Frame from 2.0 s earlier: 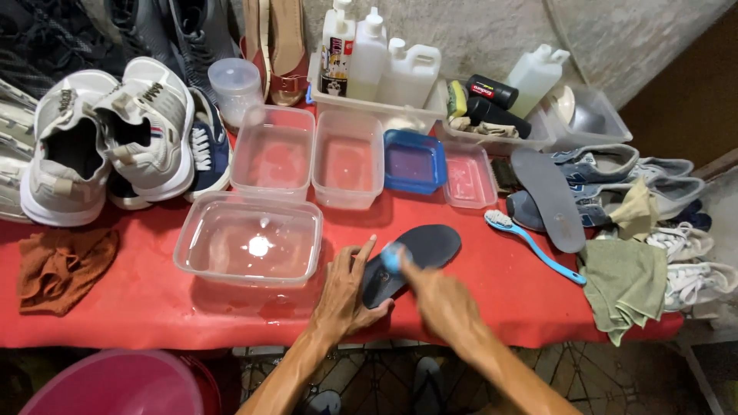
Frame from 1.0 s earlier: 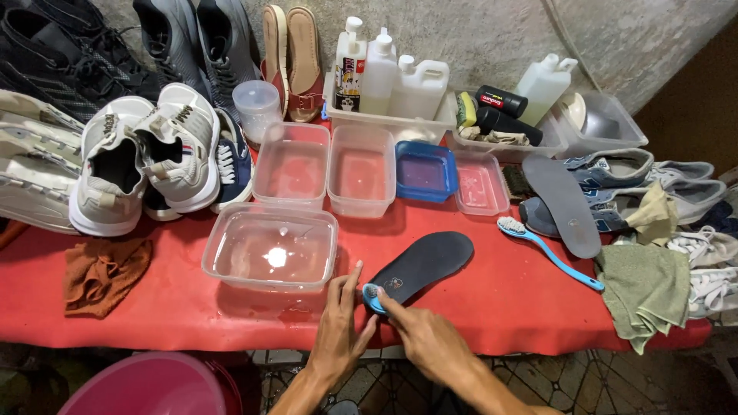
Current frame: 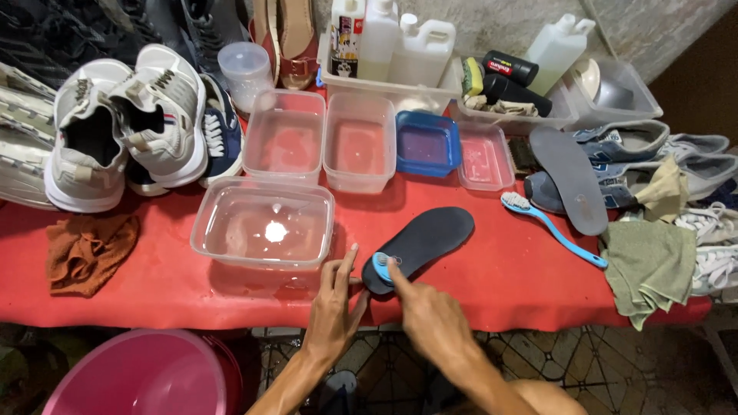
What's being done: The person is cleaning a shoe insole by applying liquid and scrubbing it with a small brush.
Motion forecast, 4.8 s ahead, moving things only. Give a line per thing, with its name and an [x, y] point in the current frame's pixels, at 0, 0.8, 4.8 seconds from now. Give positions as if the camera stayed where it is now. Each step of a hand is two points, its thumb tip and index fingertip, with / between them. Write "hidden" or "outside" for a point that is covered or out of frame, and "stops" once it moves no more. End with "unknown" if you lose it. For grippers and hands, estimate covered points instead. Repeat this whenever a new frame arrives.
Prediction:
small light-blue scrub brush: [384, 270] [439, 243] [447, 238]
left hand: [366, 294]/[353, 249] [401, 295]/[395, 246] unknown
right hand: [409, 300]/[389, 263] [464, 268]/[448, 236] [455, 261]/[455, 232]

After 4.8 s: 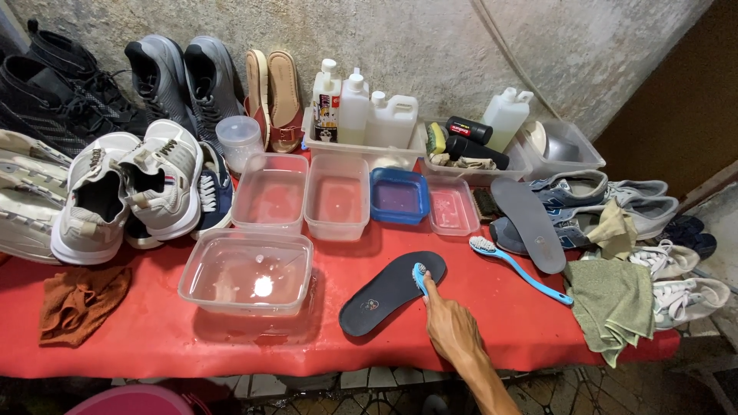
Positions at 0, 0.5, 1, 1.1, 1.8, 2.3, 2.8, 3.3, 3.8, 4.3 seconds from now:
small light-blue scrub brush: [421, 280] [423, 281] [423, 277] [422, 282] [421, 282] [421, 281] [411, 275] [376, 293] [438, 255] [420, 261]
right hand: [428, 302]/[428, 274] [429, 301]/[430, 274] [430, 300]/[431, 273] [429, 301]/[430, 275] [426, 303]/[428, 275] [429, 298]/[428, 281] [434, 298]/[417, 266] [413, 317]/[375, 284] [441, 266]/[441, 254] [431, 257]/[425, 257]

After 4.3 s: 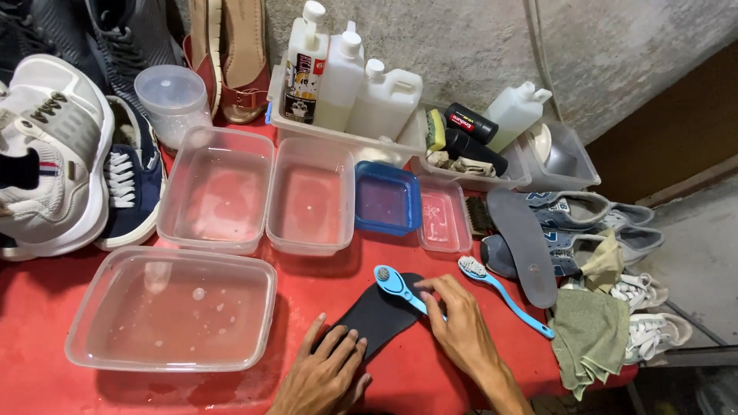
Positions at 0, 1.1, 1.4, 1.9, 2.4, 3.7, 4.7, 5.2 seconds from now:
small light-blue scrub brush: [409, 296] [452, 306] [453, 285] [260, 231] [204, 237] [277, 194] [404, 197] [405, 301]
left hand: [368, 370]/[364, 342] [359, 377]/[347, 344] [361, 373]/[348, 340] [359, 374]/[348, 339] [347, 348]/[351, 336] [355, 377]/[345, 341] [360, 381]/[345, 349] [356, 371]/[351, 333]
right hand: [425, 294]/[416, 289] [457, 324]/[460, 308] [466, 310]/[462, 291] [294, 248]/[289, 236] [243, 223]/[255, 231] [317, 232]/[299, 210] [425, 215]/[414, 206] [424, 328]/[408, 305]

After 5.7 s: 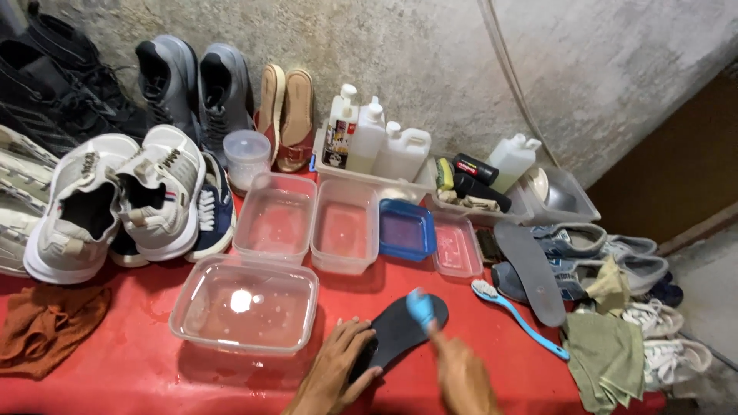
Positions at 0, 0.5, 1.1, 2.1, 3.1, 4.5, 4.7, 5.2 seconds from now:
small light-blue scrub brush: [424, 314] [429, 307] [424, 337] [425, 318] [434, 325] [442, 317] [412, 320] [432, 322]
left hand: [380, 368]/[375, 335] [385, 375]/[373, 326] [386, 382]/[378, 327] [382, 374]/[376, 329] stops
right hand: [444, 354]/[431, 323] [447, 344]/[437, 315] [450, 385]/[432, 347] [434, 349]/[427, 315] [451, 360]/[442, 326] [455, 346]/[444, 316] [425, 351]/[411, 319] [448, 351]/[435, 320]

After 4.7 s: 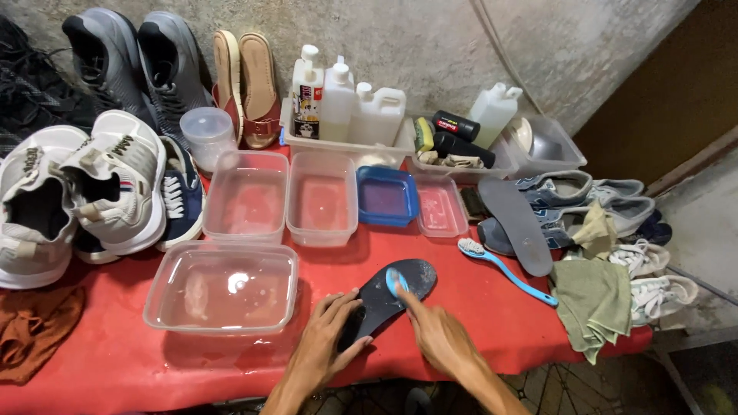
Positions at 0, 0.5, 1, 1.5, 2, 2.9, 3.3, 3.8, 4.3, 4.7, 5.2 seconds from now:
small light-blue scrub brush: [398, 285] [419, 284] [416, 266] [395, 278] [371, 295] [415, 280] [401, 283] [395, 285] [377, 302] [393, 285] [392, 283]
right hand: [413, 313]/[397, 284] [436, 311]/[422, 282] [435, 296]/[413, 262] [419, 307]/[391, 277] [406, 317]/[380, 287] [427, 305]/[412, 272] [415, 309]/[404, 288] [405, 303]/[393, 283] [389, 316]/[373, 296] [400, 310]/[389, 279] [401, 306]/[389, 279]

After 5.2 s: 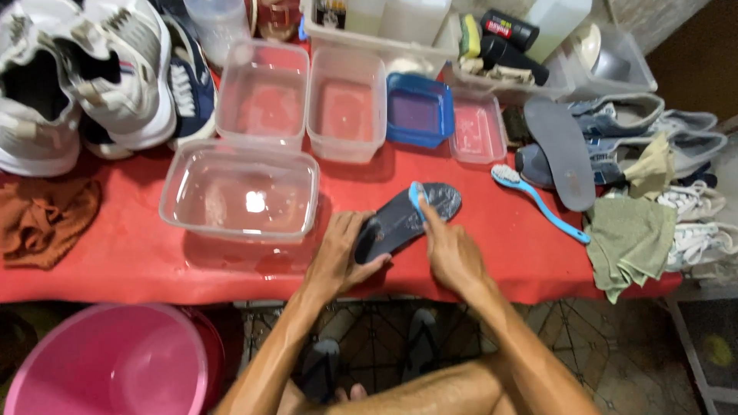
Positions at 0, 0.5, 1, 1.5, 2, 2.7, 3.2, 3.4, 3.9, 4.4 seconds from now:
small light-blue scrub brush: [419, 204] [438, 221] [444, 212] [434, 230] [437, 229] [455, 198] [429, 197] [441, 194] [436, 193] [419, 206]
right hand: [427, 228]/[416, 200] [445, 248]/[433, 220] [445, 242]/[437, 219] [449, 256]/[435, 234] [448, 256]/[437, 233] [452, 226]/[444, 199] [436, 228]/[428, 200] [447, 217]/[442, 189] [444, 215]/[436, 187] [429, 226]/[418, 203]

